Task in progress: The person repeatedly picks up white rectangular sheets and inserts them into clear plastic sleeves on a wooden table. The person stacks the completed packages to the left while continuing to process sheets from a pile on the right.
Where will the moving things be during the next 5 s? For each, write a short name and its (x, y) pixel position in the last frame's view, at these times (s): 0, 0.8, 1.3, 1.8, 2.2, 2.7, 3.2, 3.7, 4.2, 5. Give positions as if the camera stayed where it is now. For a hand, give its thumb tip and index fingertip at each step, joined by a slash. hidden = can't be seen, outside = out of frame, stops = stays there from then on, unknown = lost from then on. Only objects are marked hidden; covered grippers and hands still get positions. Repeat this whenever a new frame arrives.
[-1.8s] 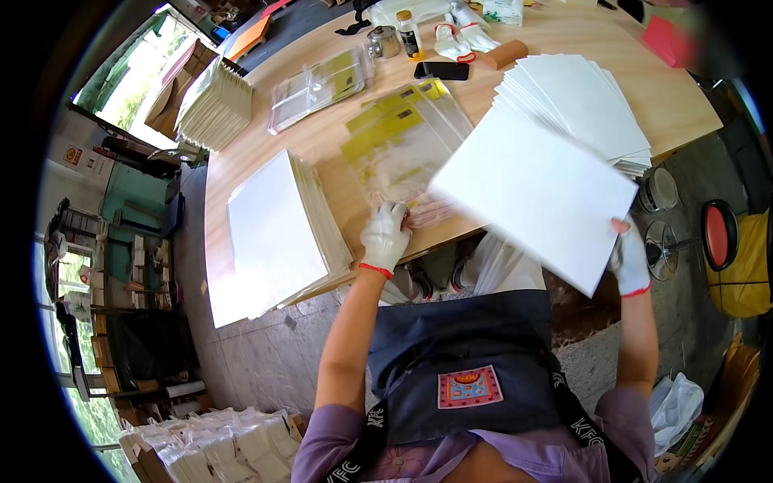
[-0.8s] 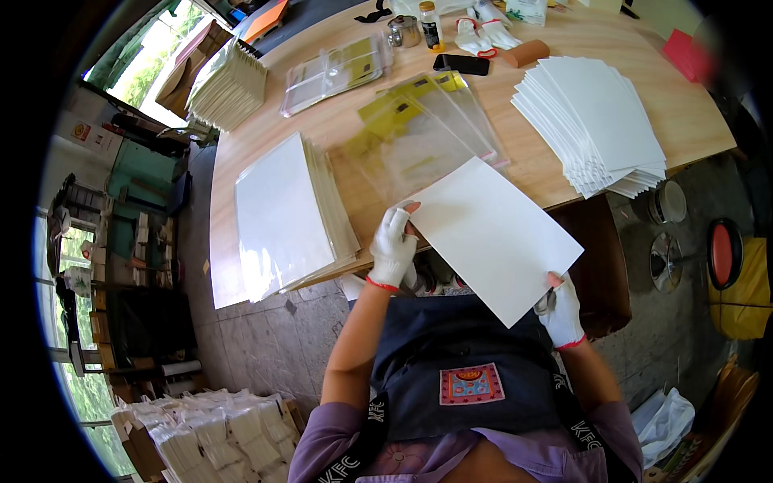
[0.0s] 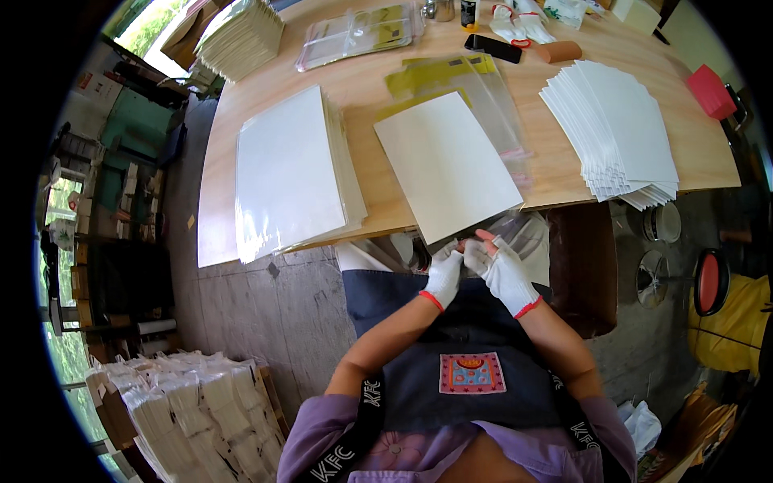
white rectangular sheet: (448, 167) (442, 168) (445, 170) (445, 177) (444, 176) (439, 191) (282, 158) (283, 173) stops
clear plastic sleeve with yellow header: (446, 164) (441, 167) (443, 169) (444, 175) (443, 173) (438, 188) (282, 158) (283, 173) stops
left hand: (461, 250)/(464, 241) (415, 249)/(421, 253) (416, 251)/(423, 258) (415, 266)/(416, 266) (421, 261)/(424, 252) (403, 257)/(399, 248) (241, 252)/(236, 236) (301, 277)/(294, 270) (430, 197)/(433, 170) (462, 198)/(463, 176)
right hand: (492, 238)/(478, 232) (537, 227)/(539, 225) (430, 260)/(437, 252) (595, 296)/(597, 294) (530, 245)/(535, 230) (510, 229)/(515, 235) (374, 212)/(374, 219) (452, 206)/(449, 199) (454, 162)/(452, 161) (631, 183)/(634, 175)

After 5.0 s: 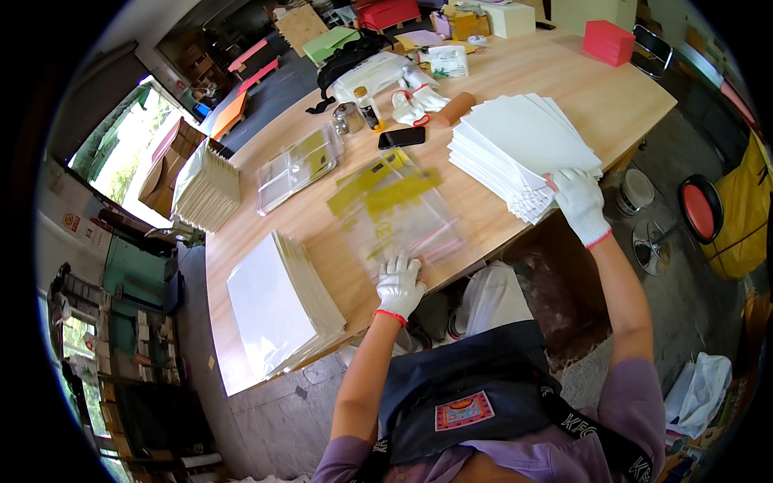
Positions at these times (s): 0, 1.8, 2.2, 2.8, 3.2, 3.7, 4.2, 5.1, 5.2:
white rectangular sheet: (539, 139) (456, 282) (433, 262) (413, 252) (414, 257) (411, 260) (411, 265) (274, 306) (274, 306)
clear plastic sleeve with yellow header: (393, 220) (381, 238) (417, 250) (409, 251) (410, 256) (408, 258) (407, 263) (274, 306) (274, 306)
left hand: (421, 279)/(415, 262) (407, 282)/(392, 274) (463, 314)/(461, 305) (415, 329)/(423, 330) (414, 334)/(421, 337) (417, 328)/(412, 330) (399, 325)/(391, 314) (323, 391)/(310, 385) (335, 385)/(324, 380)
right hand: (552, 192)/(552, 183) (520, 296)/(511, 294) (483, 299)/(474, 297) (426, 331)/(430, 323) (541, 242)/(537, 245) (500, 288)/(488, 268) (484, 275)/(483, 281) (510, 213)/(514, 202) (520, 206)/(526, 195)

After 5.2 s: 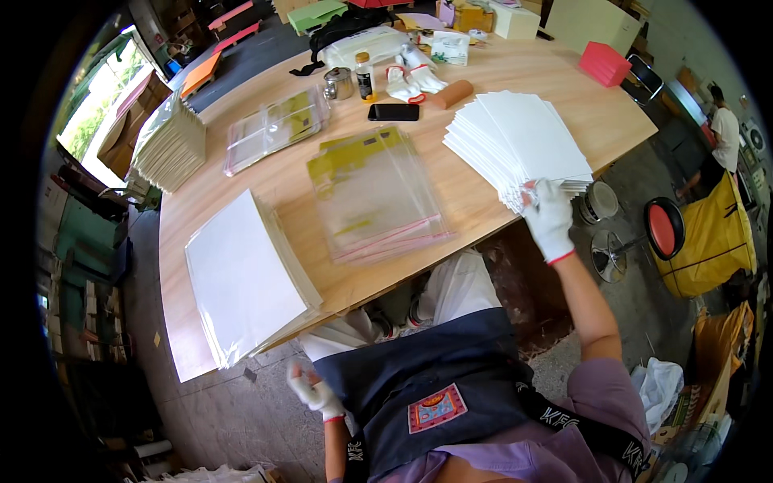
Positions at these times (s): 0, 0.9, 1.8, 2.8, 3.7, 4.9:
white rectangular sheet: (541, 138) (546, 154) (461, 266) (441, 261) (393, 239) (382, 244)
clear plastic sleeve with yellow header: (374, 199) (379, 202) (377, 205) (359, 219) (385, 234) (379, 243)
left hand: (301, 370)/(289, 363) (376, 258)/(377, 244) (359, 257)/(363, 243) (392, 272)/(390, 267) (420, 309)/(423, 305) (380, 333)/(375, 328)
right hand: (520, 198)/(526, 189) (570, 209)/(572, 211) (530, 279)/(517, 270) (501, 281)/(489, 273) (452, 281)/(440, 275) (542, 293)/(546, 287)

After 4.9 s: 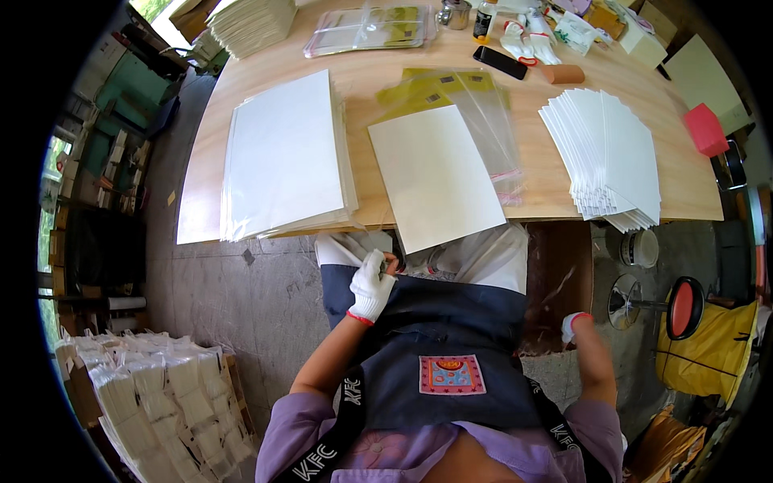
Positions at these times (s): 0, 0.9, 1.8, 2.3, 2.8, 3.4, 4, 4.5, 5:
white rectangular sheet: (436, 178) (426, 178) (280, 150) (283, 147) (277, 151) stops
clear plastic sleeve with yellow header: (435, 175) (427, 175) (280, 150) (283, 147) (277, 151) stops
white rectangular sheet: (623, 150) (623, 150) (623, 150) (623, 150) (623, 150) (627, 159) (640, 170) (518, 241) (515, 218)
left hand: (396, 266)/(393, 258) (391, 241)/(385, 228) (232, 225)/(229, 202) (230, 229)/(226, 207) (202, 258)/(186, 234) (428, 184)/(439, 166) (434, 150)/(438, 136) (421, 166)/(427, 156) (419, 177)/(437, 165)
right hand: (560, 297)/(565, 293) (487, 229)/(483, 233) (380, 141)/(375, 146) (358, 111)/(360, 105) (642, 249)/(631, 249) (641, 210)/(633, 215) (648, 218)/(644, 214) (575, 256)/(563, 242) (558, 258)/(552, 246)

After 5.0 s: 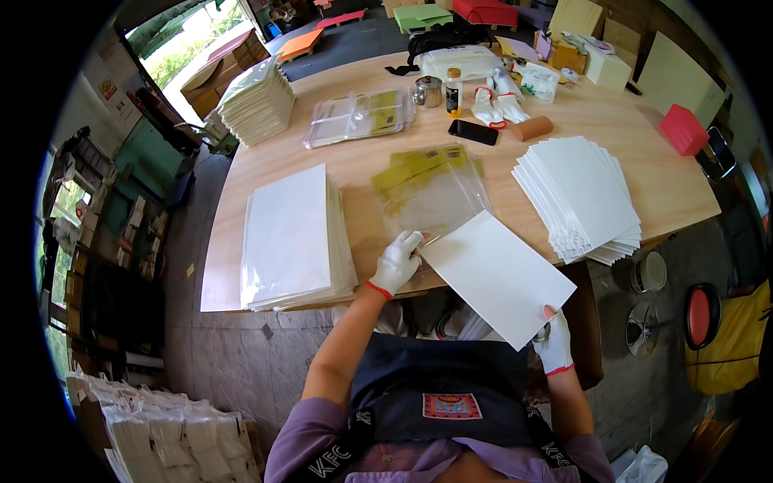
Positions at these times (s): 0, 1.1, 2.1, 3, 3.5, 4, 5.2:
white rectangular sheet: (498, 275) (431, 235) (425, 246) (419, 250) (285, 235) stops
clear plastic sleeve with yellow header: (429, 208) (430, 232) (423, 243) (419, 249) (285, 235) stops
white rectangular sheet: (594, 190) (594, 190) (594, 190) (594, 190) (594, 190) (596, 193) (493, 307)
left hand: (411, 251)/(425, 238) (442, 311)/(448, 307) (391, 320)/(391, 317) (383, 303)/(376, 288) (243, 295)/(236, 281) (323, 342)/(320, 336) (398, 259)/(404, 248)
right hand: (547, 304)/(541, 294) (466, 303)/(453, 298) (580, 345)/(581, 345) (476, 296)/(476, 300) (330, 271)/(341, 280) (599, 249)/(594, 249) (554, 321)/(543, 308)

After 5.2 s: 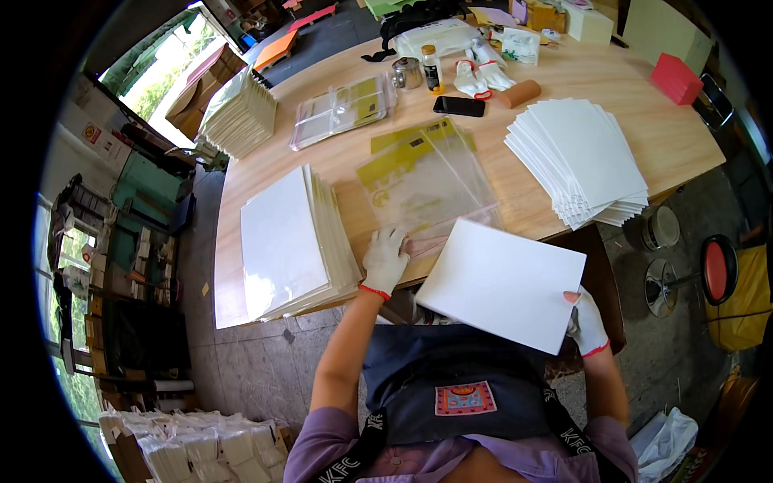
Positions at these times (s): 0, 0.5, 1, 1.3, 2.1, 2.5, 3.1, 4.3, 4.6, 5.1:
white rectangular sheet: (504, 284) (490, 263) (470, 264) (443, 239) (422, 222) (430, 230) (421, 235) (286, 240) stops
clear plastic sleeve with yellow header: (417, 193) (409, 197) (401, 214) (431, 224) (420, 220) (428, 228) (420, 232) (286, 240) stops
left hand: (400, 247)/(405, 236) (402, 255)/(411, 243) (413, 256)/(428, 249) (447, 292)/(457, 289) (409, 301)/(417, 306) (410, 311)/(412, 316) (402, 300)/(396, 294) (328, 338)/(320, 327) (418, 276)/(418, 261) (425, 253)/(426, 239)
right hand: (567, 293)/(555, 280) (541, 295)/(536, 289) (528, 288)/(520, 280) (485, 285)/(475, 280) (423, 303)/(423, 296) (596, 264)/(592, 264) (487, 264)/(496, 262) (576, 211)/(575, 209) (612, 198)/(604, 205) (626, 183)/(622, 184)

